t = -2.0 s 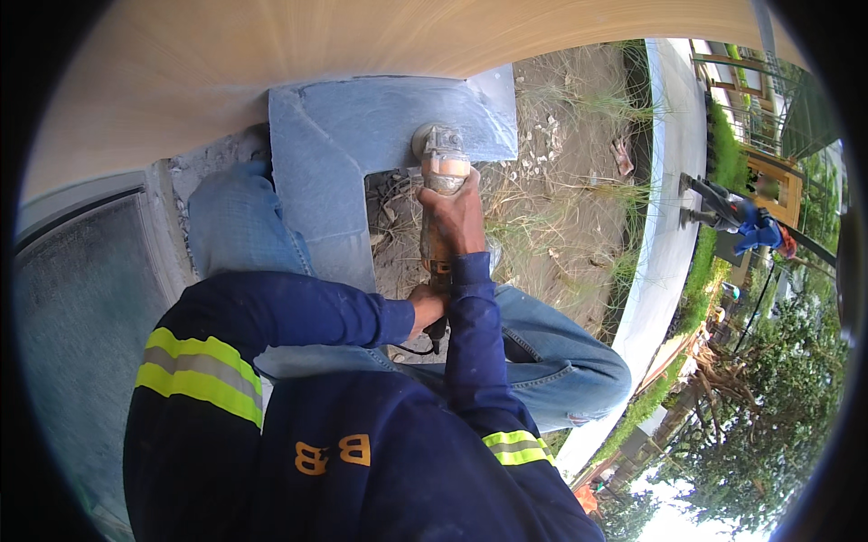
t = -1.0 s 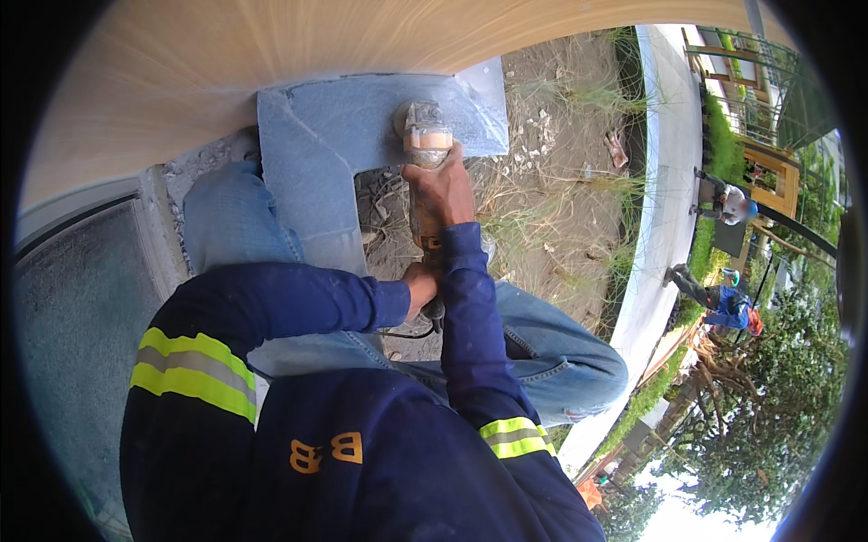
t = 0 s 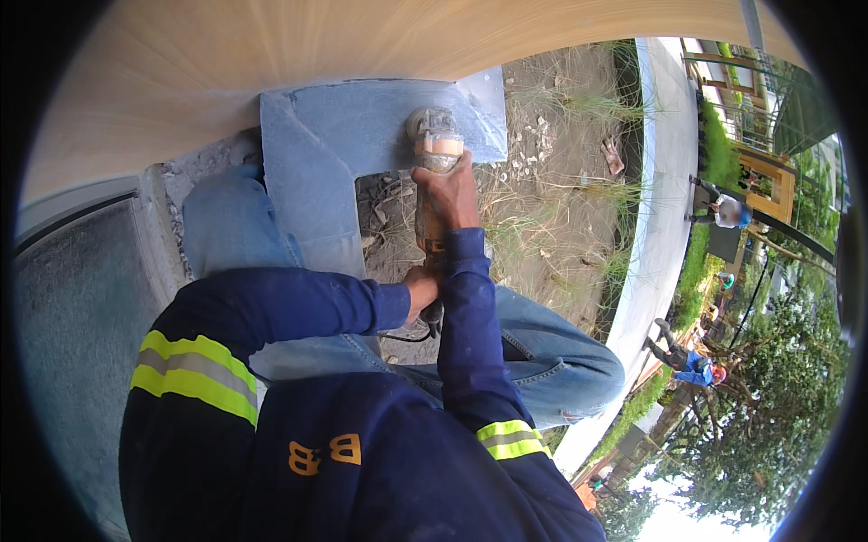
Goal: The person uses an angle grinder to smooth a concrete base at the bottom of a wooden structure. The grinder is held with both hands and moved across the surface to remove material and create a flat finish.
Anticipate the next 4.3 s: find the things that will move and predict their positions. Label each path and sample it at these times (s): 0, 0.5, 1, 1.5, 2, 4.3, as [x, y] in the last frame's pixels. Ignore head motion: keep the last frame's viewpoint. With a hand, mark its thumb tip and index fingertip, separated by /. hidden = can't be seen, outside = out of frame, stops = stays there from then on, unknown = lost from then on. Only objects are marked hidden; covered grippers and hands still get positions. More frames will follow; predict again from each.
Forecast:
dusty orange angle grinder: [434, 206] [428, 199] [396, 225] [360, 216] [395, 196] [413, 195]
left hand: [449, 279]/[452, 281] [449, 272]/[452, 274] [416, 304]/[414, 288] [380, 254]/[377, 233] [415, 228]/[412, 215] [430, 218]/[428, 214]
right hand: [414, 170]/[445, 154] [410, 165]/[443, 151] [381, 202]/[417, 183] [349, 195]/[382, 182] [382, 173]/[402, 165] [393, 168]/[411, 162]

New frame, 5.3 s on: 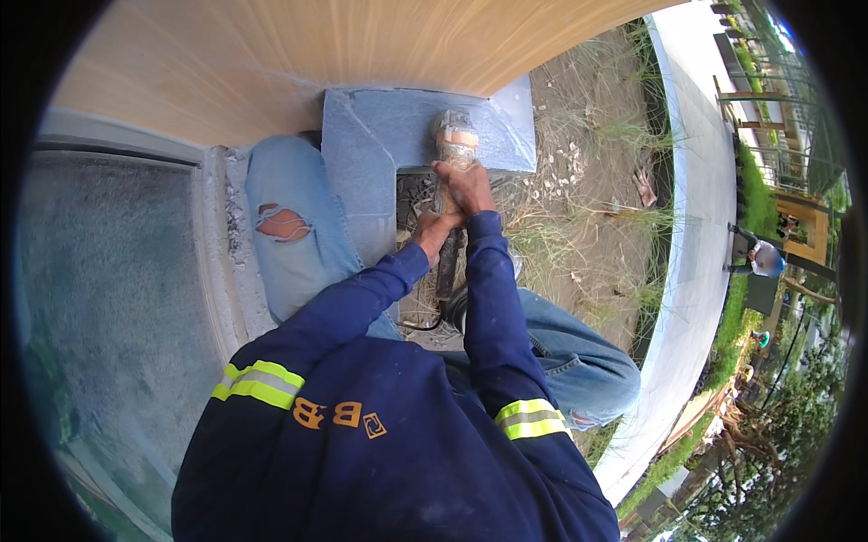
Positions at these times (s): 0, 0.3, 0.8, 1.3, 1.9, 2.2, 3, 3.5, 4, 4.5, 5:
dusty orange angle grinder: [452, 196] [454, 195] [421, 209] [422, 191] [403, 182] [432, 184] [461, 219] [421, 215] [445, 205] [470, 209] [430, 197]
left hand: [466, 217]/[464, 218] [470, 217]/[468, 217] [437, 234]/[437, 231] [440, 211]/[440, 207] [421, 202]/[423, 197] [447, 203]/[448, 199] [470, 243]/[468, 241] [441, 239]/[442, 234] [458, 225]/[459, 222] [483, 230]/[481, 226] [448, 219]/[448, 214]
right hand: [438, 166]/[452, 169] [443, 165]/[456, 171] [403, 190]/[426, 184] [407, 165]/[432, 162] [389, 160]/[412, 157] [421, 158]/[439, 160] [448, 189]/[460, 192] [410, 192]/[433, 191] [441, 178]/[453, 186] [468, 180]/[480, 187] [419, 174]/[438, 174]

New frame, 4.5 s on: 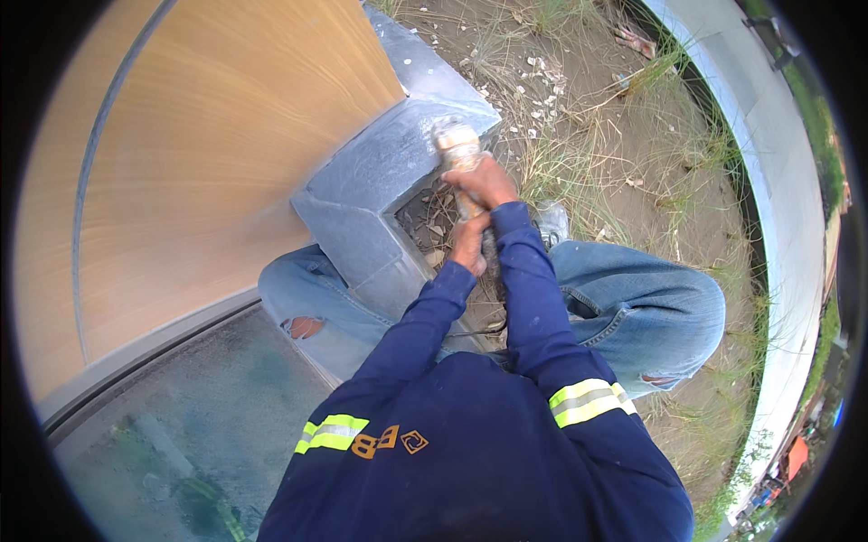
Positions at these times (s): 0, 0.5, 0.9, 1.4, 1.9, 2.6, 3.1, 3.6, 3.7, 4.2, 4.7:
dusty orange angle grinder: [471, 199] [427, 216] [489, 176] [452, 199] [471, 175] [469, 176] [500, 160] [473, 185] [484, 169] [443, 204] [474, 184]
left hand: [491, 212]/[494, 206] [451, 226]/[454, 219] [503, 185]/[506, 185] [471, 210]/[476, 206] [488, 188]/[492, 187] [484, 189]/[489, 189] [509, 171]/[513, 174] [490, 198]/[494, 196] [496, 182]/[501, 182] [463, 216]/[467, 212] [489, 197]/[492, 192]
right hand: [446, 178]/[471, 170] [400, 207]/[426, 189] [462, 151]/[479, 152] [425, 181]/[453, 169] [445, 151]/[463, 152] [443, 154]/[467, 151] [475, 132]/[491, 137] [448, 161]/[472, 158] [459, 142]/[479, 145] [415, 186]/[445, 174] [450, 160]/[472, 157]

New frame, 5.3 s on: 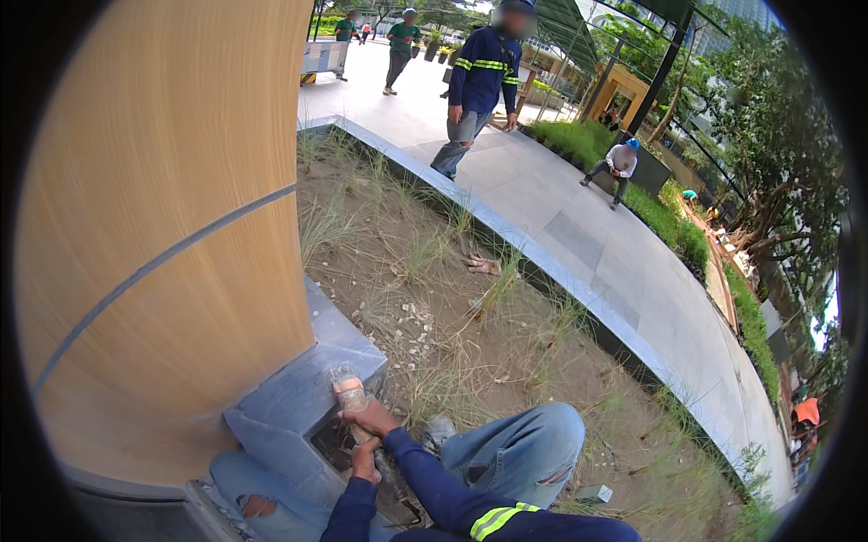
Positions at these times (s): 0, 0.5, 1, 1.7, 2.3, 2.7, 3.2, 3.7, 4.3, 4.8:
dusty orange angle grinder: [361, 430] [332, 440] [348, 436] [354, 434] [367, 419] [327, 443] [371, 419] [328, 451] [363, 432] [348, 450]
left hand: [378, 438]/[379, 431] [351, 447]/[351, 439] [365, 445]/[367, 442] [371, 440]/[372, 437] [381, 428]/[382, 427] [346, 453]/[348, 447] [386, 430]/[387, 430] [351, 456]/[352, 454] [382, 441]/[383, 442] [368, 458]/[370, 457]
right hand: [339, 414]/[355, 409] [313, 426]/[320, 422] [328, 424]/[337, 420] [334, 417]/[342, 415] [347, 400]/[354, 401] [308, 432]/[317, 427] [351, 404]/[359, 405] [311, 442]/[321, 436] [342, 418]/[351, 417] [324, 440]/[333, 435]

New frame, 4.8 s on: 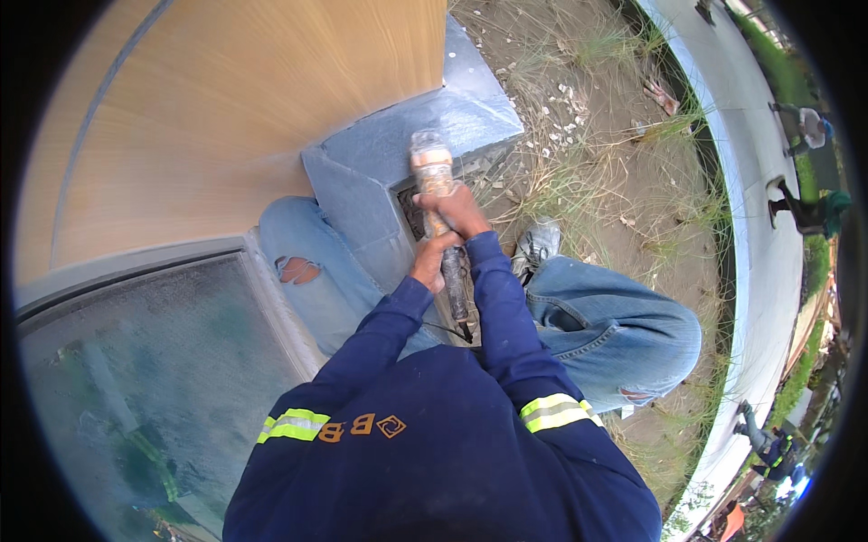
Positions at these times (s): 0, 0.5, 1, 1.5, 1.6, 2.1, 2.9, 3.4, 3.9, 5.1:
dusty orange angle grinder: [439, 220] [439, 220] [486, 216] [464, 221] [478, 220] [460, 223] [471, 226] [467, 230] [467, 232] [464, 223]
left hand: [459, 238]/[461, 237] [459, 239]/[461, 240] [501, 235]/[502, 232] [481, 242]/[483, 240] [495, 239]/[497, 238] [479, 243]/[481, 239] [494, 245]/[496, 241] [491, 251]/[494, 244] [490, 253]/[493, 248] [482, 242]/[483, 238]
right hand: [417, 199]/[430, 196] [414, 201]/[426, 199] [467, 186]/[476, 188] [442, 197]/[452, 196] [459, 192]/[470, 193] [437, 200]/[448, 199] [447, 203]/[459, 201] [443, 210]/[455, 206] [443, 214]/[454, 209] [438, 202]/[448, 203]

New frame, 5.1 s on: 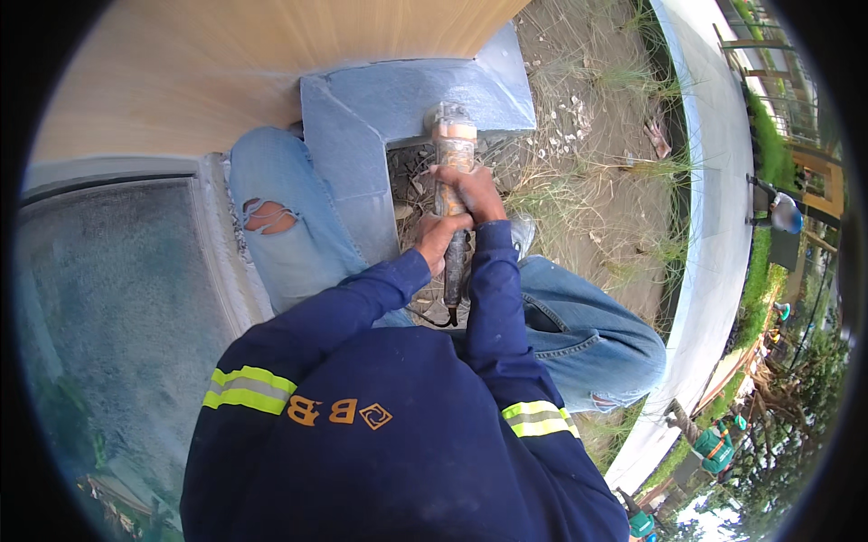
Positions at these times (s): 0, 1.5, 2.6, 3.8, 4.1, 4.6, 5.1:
dusty orange angle grinder: [453, 196] [447, 176] [437, 170] [431, 155] [455, 158] [457, 158] [452, 175]
left hand: [468, 220]/[467, 216] [466, 219]/[471, 213] [461, 204]/[464, 195] [456, 190]/[461, 186] [475, 187]/[477, 186] [478, 187]/[481, 185] [469, 211]/[474, 207]
right hand: [434, 168]/[440, 172] [426, 158]/[440, 154] [413, 153]/[429, 147] [407, 137]/[423, 135] [435, 130]/[448, 136] [440, 128]/[451, 134] [429, 153]/[441, 154]

